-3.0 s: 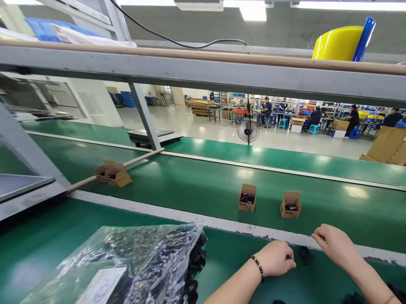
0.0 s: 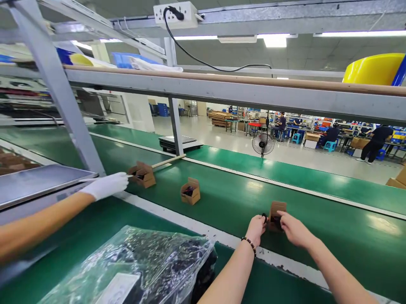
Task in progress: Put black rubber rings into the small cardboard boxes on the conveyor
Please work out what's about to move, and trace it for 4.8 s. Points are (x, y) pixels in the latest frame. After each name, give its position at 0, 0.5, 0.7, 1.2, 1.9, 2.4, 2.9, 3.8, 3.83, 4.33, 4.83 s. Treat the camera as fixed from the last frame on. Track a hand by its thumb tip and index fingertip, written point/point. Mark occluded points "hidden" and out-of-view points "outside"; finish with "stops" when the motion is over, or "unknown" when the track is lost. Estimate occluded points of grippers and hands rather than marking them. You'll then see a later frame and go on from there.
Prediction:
small open cardboard box: (277, 216) (268, 213) (271, 213) (285, 218) (265, 208) (236, 195) stops
black rubber ring: (265, 218) (260, 212) (265, 216) (281, 218) hidden hidden hidden hidden hidden hidden hidden
black rubber ring: hidden hidden hidden hidden hidden hidden hidden hidden hidden (298, 303) (290, 219)
left hand: (269, 215)/(266, 220) (265, 208)/(261, 215) (268, 211)/(265, 217) (281, 216)/(282, 219) (261, 215)/(260, 205) (246, 210)/(242, 201) outside outside outside (296, 300)/(298, 299) (286, 222)/(290, 220)
right hand: (287, 225)/(281, 228) (273, 218)/(272, 221) (275, 224)/(273, 222) (293, 223)/(290, 226) (271, 227)/(267, 220) (270, 226)/(263, 213) outside (342, 251)/(338, 256) (341, 251)/(339, 256) (335, 251)/(333, 257) (297, 242)/(290, 232)

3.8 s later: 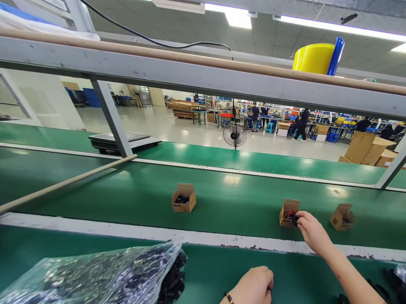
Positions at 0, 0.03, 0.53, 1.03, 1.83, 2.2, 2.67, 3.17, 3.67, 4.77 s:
black rubber ring: hidden hidden (268, 276) (260, 207) hidden hidden hidden hidden hidden hidden
black rubber ring: hidden hidden hidden hidden outside outside (258, 283) (251, 261) hidden hidden
left hand: (265, 296)/(272, 295) (265, 296)/(272, 295) (267, 275)/(268, 274) (256, 210)/(260, 208) outside outside (259, 300)/(266, 301) (248, 265)/(253, 266) (233, 210)/(238, 205) outside
right hand: (301, 224)/(298, 229) (300, 223)/(299, 228) (295, 225)/(294, 231) (267, 225)/(262, 217) (297, 255)/(293, 255) unknown

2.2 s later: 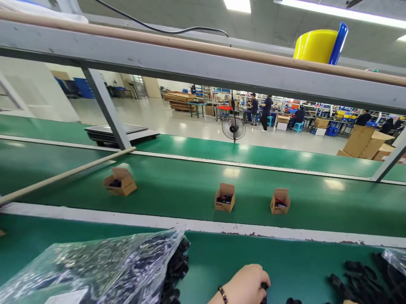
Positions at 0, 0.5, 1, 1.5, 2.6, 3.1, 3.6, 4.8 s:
black rubber ring: (264, 286) (256, 265) (249, 246) hidden hidden hidden hidden hidden
black rubber ring: hidden hidden hidden hidden hidden hidden (281, 247) (263, 244)
left hand: (261, 293)/(270, 293) (256, 279)/(262, 281) (246, 250)/(251, 251) (232, 201)/(236, 196) outside outside outside unknown

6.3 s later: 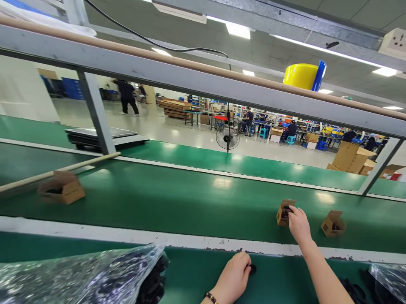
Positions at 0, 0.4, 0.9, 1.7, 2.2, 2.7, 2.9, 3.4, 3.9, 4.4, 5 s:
small open cardboard box: (333, 224) (333, 224) (333, 224) (333, 224) (333, 224) (333, 224) (333, 224) (333, 224) (196, 225) (216, 225) (191, 232)
black rubber ring: (287, 210) (274, 215) hidden hidden hidden hidden hidden hidden hidden hidden hidden
black rubber ring: (252, 269) (252, 271) (257, 217) hidden hidden hidden hidden hidden hidden hidden hidden
black rubber ring: hidden hidden hidden hidden hidden hidden (269, 226) (238, 219) (226, 218) hidden hidden
left hand: (245, 270)/(249, 273) (246, 272)/(250, 273) (252, 218)/(254, 222) outside (253, 266)/(256, 271) (252, 266)/(255, 270) (253, 266)/(256, 268) (255, 266)/(256, 268) (255, 271)/(257, 272) (254, 268)/(255, 269) (216, 217)/(220, 219)
right hand: (293, 217)/(287, 217) (281, 222)/(277, 222) (275, 244)/(269, 233) (277, 239)/(272, 236) (297, 267)/(297, 269) unknown

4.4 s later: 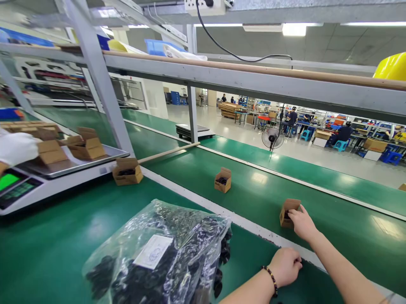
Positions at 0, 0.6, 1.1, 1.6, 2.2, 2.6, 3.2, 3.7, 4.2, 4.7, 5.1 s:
small open cardboard box: (290, 214) (175, 159) stops
black rubber ring: hidden hidden hidden hidden hidden (332, 291) (398, 246) (359, 239) (338, 235) hidden hidden
black rubber ring: hidden hidden hidden hidden (286, 264) (285, 261) (285, 263) (285, 262) (285, 262) (291, 246) (310, 220)
left hand: (301, 267)/(302, 269) (268, 206)/(271, 209) (274, 249)/(278, 250) outside (280, 267)/(285, 269) (280, 262)/(284, 265) (279, 262)/(284, 264) (279, 263)/(284, 265) (279, 262)/(283, 265) (288, 244)/(292, 247) (306, 218)/(310, 220)
right hand: (296, 223)/(287, 216) (288, 222)/(278, 207) (330, 263)/(324, 256) (330, 302)/(323, 299) outside outside (403, 253)/(397, 253) (369, 246)/(361, 246) (343, 240)/(336, 235) (328, 238)/(320, 232) (313, 231)/(306, 224)

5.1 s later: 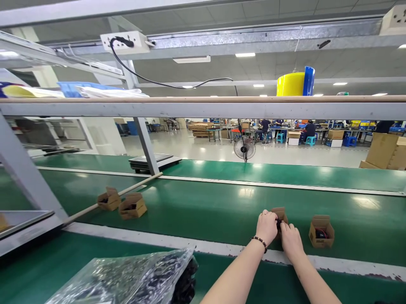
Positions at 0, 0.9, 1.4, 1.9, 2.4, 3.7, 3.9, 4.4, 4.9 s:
small open cardboard box: (321, 231) (321, 231) (321, 231) (321, 231) (321, 231) (272, 206) (266, 206) (244, 219) (244, 219)
black rubber ring: hidden hidden hidden (264, 266) (233, 229) hidden hidden hidden hidden
black rubber ring: hidden hidden hidden (355, 281) (247, 226) hidden hidden hidden hidden
left hand: (275, 221)/(279, 222) (271, 295)/(277, 300) outside (263, 266)/(262, 269) (231, 227)/(234, 231) (265, 215)/(268, 216) unknown
right hand: (285, 232)/(279, 227) (293, 261)/(289, 266) unknown

